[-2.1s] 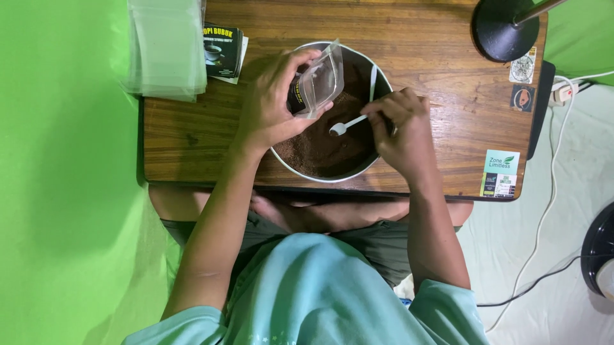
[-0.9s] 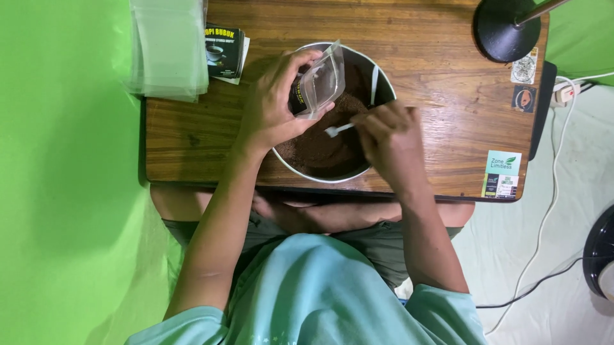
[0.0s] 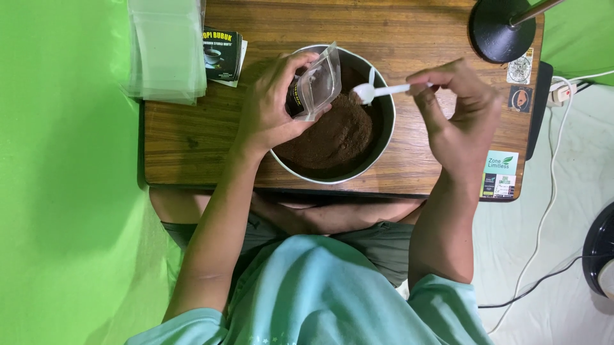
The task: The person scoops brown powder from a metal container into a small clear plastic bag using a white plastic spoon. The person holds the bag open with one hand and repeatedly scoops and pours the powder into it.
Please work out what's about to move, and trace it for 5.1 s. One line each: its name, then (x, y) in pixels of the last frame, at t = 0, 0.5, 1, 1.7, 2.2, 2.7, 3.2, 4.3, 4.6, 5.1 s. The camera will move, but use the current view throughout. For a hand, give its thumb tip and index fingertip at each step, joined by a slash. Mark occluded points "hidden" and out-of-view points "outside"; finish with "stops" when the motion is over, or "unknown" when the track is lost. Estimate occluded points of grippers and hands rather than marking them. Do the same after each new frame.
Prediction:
clear plastic pouch with black label: (314, 84) (314, 82) (312, 85) (314, 85) (314, 85) (315, 84) (314, 84) (318, 100) (308, 77) (308, 78)
white plastic spoon: (382, 91) (381, 72) (339, 121) (373, 98) (350, 84) (344, 132) (342, 123) (341, 85) (338, 65) (320, 70)
left hand: (332, 110)/(314, 58) (332, 109)/(314, 57) (329, 107)/(312, 57) (330, 108)/(313, 59) (331, 109)/(315, 58) (330, 107)/(312, 57) (329, 107)/(312, 57) (320, 138)/(328, 92) (326, 92)/(281, 31) (331, 97)/(283, 32)
right hand: (411, 86)/(411, 83) (416, 73)/(414, 80) (358, 116)/(356, 112) (401, 94)/(402, 92) (389, 84)/(385, 86) (361, 125)/(359, 122) (361, 119)/(358, 113) (372, 78)/(371, 76) (367, 67)/(368, 62) (351, 73)/(349, 67)

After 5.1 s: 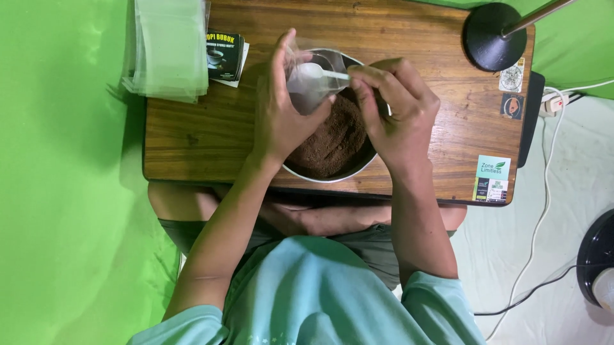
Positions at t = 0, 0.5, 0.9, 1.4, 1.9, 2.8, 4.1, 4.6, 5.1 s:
clear plastic pouch with black label: (312, 81) (311, 78) (315, 78) (310, 78) (302, 76) (299, 72) (306, 81) stops
white plastic spoon: (324, 73) (322, 64) (329, 48) (322, 41) (302, 54) (351, 127) (340, 65) (336, 135) (350, 137)
left hand: (333, 100)/(289, 37) (327, 90)/(298, 53) (327, 96)/(306, 53) (321, 103)/(299, 30) (328, 105)/(309, 27) (326, 94)/(313, 54) (331, 106)/(321, 64) (329, 100)/(315, 59) (330, 99)/(316, 58)
right hand: (354, 77)/(352, 70) (352, 64)/(348, 58) (361, 45)/(358, 42) (356, 29)/(349, 30) (337, 38)/(331, 38) (376, 124)/(372, 118) (372, 59)/(368, 56) (362, 131)/(355, 126) (367, 132)/(363, 129)

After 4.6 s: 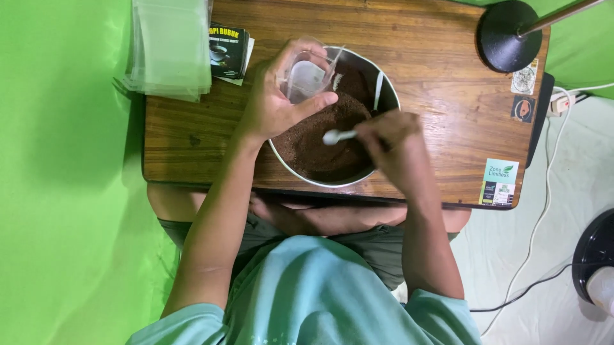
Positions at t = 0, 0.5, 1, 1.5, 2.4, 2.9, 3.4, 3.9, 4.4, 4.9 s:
clear plastic pouch with black label: (309, 76) (311, 76) (309, 79) (308, 77) (320, 76) (323, 84) (322, 90) (320, 84) stops
white plastic spoon: (342, 135) (355, 137) (380, 96) (357, 59) (359, 134) (358, 129) (370, 93) (359, 129) (366, 129) (371, 77)
left hand: (337, 100)/(324, 56) (338, 99)/(325, 56) (338, 103)/(324, 56) (335, 102)/(323, 54) (341, 101)/(330, 59) (339, 107)/(333, 64) (341, 114)/(335, 68) (338, 107)/(332, 64) stops
right hand: (368, 132)/(361, 127) (373, 133)/(369, 130) (407, 95)/(410, 94) (401, 64)/(393, 62) (378, 135)/(374, 126) (377, 130)/(375, 124) (402, 98)/(403, 98) (384, 127)/(380, 123) (387, 127)/(385, 122) (401, 82)/(402, 80)

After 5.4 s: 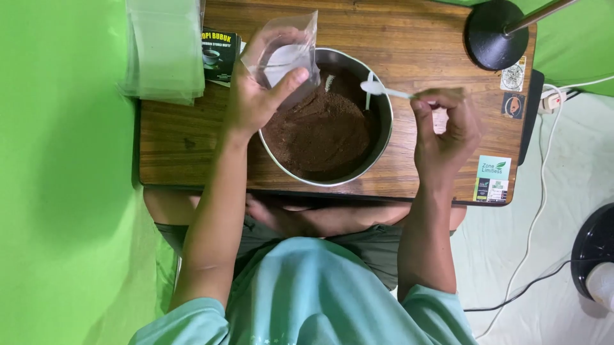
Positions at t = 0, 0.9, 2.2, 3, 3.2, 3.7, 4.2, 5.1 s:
clear plastic pouch with black label: (286, 59) (292, 49) (294, 41) (294, 41) (300, 41) (307, 56) (324, 60) (287, 49)
white plastic spoon: (387, 91) (369, 130) (367, 131) (355, 134) (355, 139) stops
white plastic spoon: (368, 92) (368, 92) (364, 87) (319, 120) stops
left hand: (310, 73)/(297, 32) (287, 54)/(280, 24) (358, 88)/(362, 80) (246, 81)/outside (263, 72)/outside (298, 91)/(335, 15) (326, 93)/(333, 24) (295, 67)/(266, 24)
right hand: (411, 95)/(418, 99) (392, 131)/(394, 127) (386, 145)/(393, 141) (375, 143)/(377, 133) (376, 147)/(378, 138) stops

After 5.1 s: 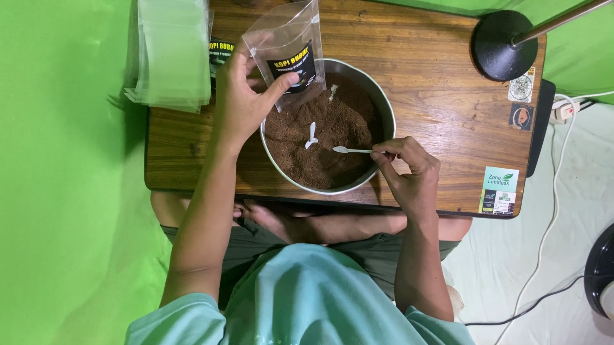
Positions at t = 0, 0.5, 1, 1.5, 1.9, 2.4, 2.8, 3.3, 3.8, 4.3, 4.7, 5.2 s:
white plastic spoon: (353, 150) (370, 120) (351, 149) (341, 131) (363, 163) (358, 138) (373, 126) (366, 141) (362, 125) (356, 113) (326, 130) (329, 104)
white plastic spoon: (313, 134) (313, 134) (290, 140) (311, 147) (314, 167) (331, 153) (336, 174) (331, 167) (302, 148) (297, 145) (304, 139) (285, 139)
left hand: (296, 77)/(267, 35) (317, 138)/(309, 107) (286, 141)/(290, 131) (305, 150)/(313, 144) (310, 167)/(321, 160) (323, 155)/(334, 149) (331, 173)/(337, 171) (327, 168)/(333, 162) (298, 150)/(303, 147) (297, 147)/(302, 138) (301, 146)/(309, 140) (280, 146)/(287, 137)
right hand: (373, 157)/(376, 147) (382, 123)/(379, 121) (364, 151)/(365, 153) (352, 140)/(354, 145) (379, 160)/(371, 166) (370, 138)/(365, 138) (383, 132)/(376, 132) (381, 145)/(375, 145) (372, 132)/(371, 134) (372, 117)/(366, 116) (340, 137)/(337, 139) (340, 112)/(338, 112)

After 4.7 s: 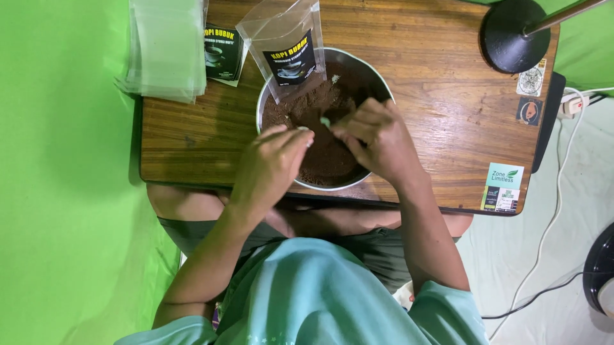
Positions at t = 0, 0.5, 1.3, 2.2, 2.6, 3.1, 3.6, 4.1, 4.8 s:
white plastic spoon: (329, 124) (333, 96) (336, 102) (360, 113) (366, 137) (362, 117) (332, 134) (336, 168) (333, 181)
white plastic spoon: (306, 134) (286, 135) (322, 150) (285, 133) (291, 138) (298, 144) (319, 143) (310, 164) (288, 144)
left hand: (302, 140)/(311, 134) (281, 141)/(288, 132) (320, 161)/(331, 155) (274, 129)/(282, 125) (289, 157)/(293, 156) (294, 145)/(302, 137) (312, 141)/(322, 135) (306, 165)/(313, 163) (290, 149)/(298, 142)
right hand: (343, 132)/(340, 133) (344, 105)/(342, 105) (347, 112)/(349, 114) (379, 120)/(379, 130) (371, 140)/(375, 144) (385, 123)/(377, 125) (352, 139)/(349, 139) (351, 169)/(352, 173) (349, 180)/(348, 183)

